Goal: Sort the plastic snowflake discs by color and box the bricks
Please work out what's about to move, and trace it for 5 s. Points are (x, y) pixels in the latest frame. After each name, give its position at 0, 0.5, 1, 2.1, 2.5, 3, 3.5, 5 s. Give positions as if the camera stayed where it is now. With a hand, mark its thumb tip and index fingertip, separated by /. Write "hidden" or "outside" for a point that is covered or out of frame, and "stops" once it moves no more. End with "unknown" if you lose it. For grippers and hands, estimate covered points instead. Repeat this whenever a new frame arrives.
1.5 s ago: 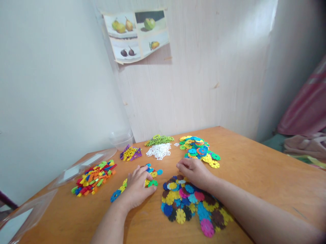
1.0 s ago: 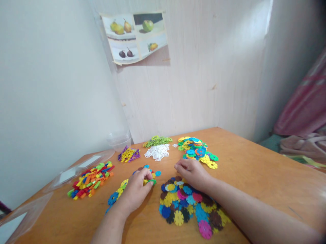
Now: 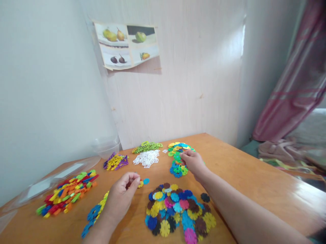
large yellow snowflake disc: hidden (131, 189) hidden (157, 177) (185, 154) stops
left hand: (140, 179)/(139, 181) (131, 178)/(130, 180) unknown
right hand: (180, 156)/(181, 159) (189, 156)/(188, 154) (178, 160)/(177, 162) (161, 173)/(166, 178) (187, 154)/(189, 158) (190, 155)/(191, 159) (181, 158)/(182, 162) (172, 166)/(172, 172)

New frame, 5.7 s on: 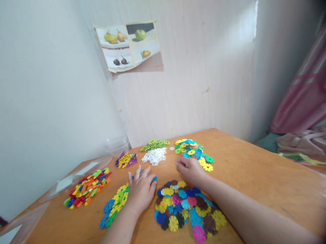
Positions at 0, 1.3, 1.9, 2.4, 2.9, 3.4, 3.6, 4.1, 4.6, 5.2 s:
small red brick: hidden (149, 177) (149, 177) (149, 177) (149, 177) (133, 172) (127, 170) (90, 183) hidden hidden
left hand: (154, 182)/(156, 179) (139, 176)/(141, 177) (145, 183)/(147, 184) (156, 180)/(160, 182) (146, 178)/(149, 175) (148, 175)/(150, 176) (132, 171)/(133, 170) (92, 183)/(94, 181) (94, 183)/(97, 182) (140, 178)/(142, 176)
right hand: (179, 164)/(179, 170) (178, 166)/(179, 171) (178, 166)/(178, 171) (178, 167)/(178, 171) (177, 172)/(177, 177) (176, 173)/(177, 180) (176, 173)/(178, 180) (173, 173)/(176, 181) stops

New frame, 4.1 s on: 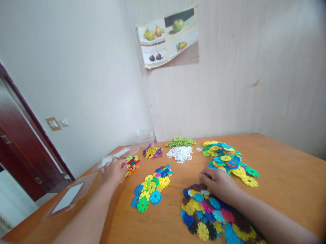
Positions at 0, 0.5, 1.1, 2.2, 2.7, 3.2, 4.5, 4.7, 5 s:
left hand: (125, 165)/(127, 164) (127, 165)/(129, 165) (165, 171)/(167, 169) (195, 180)/(196, 186) (167, 166)/(169, 165) (170, 169)/(171, 172) (168, 174)/(168, 174) (169, 175)/(170, 175) (159, 165)/(159, 165)

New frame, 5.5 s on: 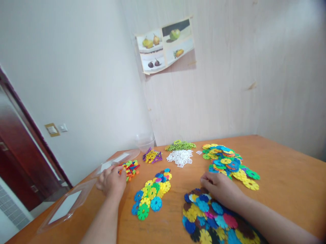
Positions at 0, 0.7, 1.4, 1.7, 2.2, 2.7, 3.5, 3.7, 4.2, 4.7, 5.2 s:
small light blue snowflake disc: hidden hidden (167, 171) (167, 171) (167, 171) (167, 171) (166, 174) (166, 175) (184, 186) hidden hidden
left hand: (122, 169)/(123, 169) (124, 172)/(126, 171) (150, 172)/(152, 172) (151, 171)/(155, 172) (149, 170)/(154, 171) stops
right hand: (204, 180)/(207, 189) (203, 180)/(209, 189) (206, 179)/(214, 188) (206, 178)/(210, 185) (190, 179)/(191, 182) (173, 175)/(169, 174) (167, 177)/(166, 179) (168, 174)/(168, 176) (185, 184)/(189, 186) (182, 180)/(183, 180) (172, 180)/(172, 180)

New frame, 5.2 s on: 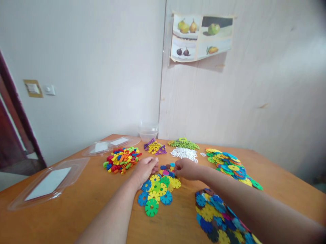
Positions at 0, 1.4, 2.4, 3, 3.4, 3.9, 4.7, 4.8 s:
small magenta snowflake disc: (166, 172) (166, 172) (166, 173) (212, 203) stops
small orange brick: hidden hidden hidden hidden hidden (172, 171) (137, 159) (136, 158)
left hand: (159, 158)/(159, 164) (114, 148)/(121, 151) (121, 146)/(126, 149) (126, 146)/(130, 149) (131, 146)/(135, 150) (131, 146)/(135, 150) (111, 148)/(117, 149) (111, 148)/(117, 149)
right hand: (178, 175)/(178, 175) (144, 154)/(143, 155) (170, 178)/(170, 173) (218, 206)/(211, 194) (187, 187)/(178, 177) (178, 180)/(173, 178) (138, 159)/(140, 159) (135, 158)/(137, 158)

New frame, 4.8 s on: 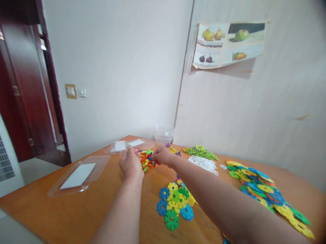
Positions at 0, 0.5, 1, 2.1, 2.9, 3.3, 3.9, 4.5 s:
small light blue snowflake disc: hidden hidden (190, 174) (215, 185) hidden hidden hidden hidden
small dark blue snowflake disc: (180, 175) (180, 175) (180, 175) (180, 175) (180, 175) (180, 175) (196, 180) (217, 188)
left hand: (132, 149)/(137, 150) (134, 149)/(139, 150) (146, 148)/(149, 151) (163, 154)/(162, 161) (164, 159)/(161, 163) (170, 160)/(165, 167) (183, 175)/(178, 174) (215, 185)/(212, 183)
right hand: (152, 161)/(154, 161) (155, 158)/(155, 158) (188, 169)/(189, 169) (215, 185)/(219, 185) (289, 216)/(306, 236) (270, 213)/(282, 229) stops

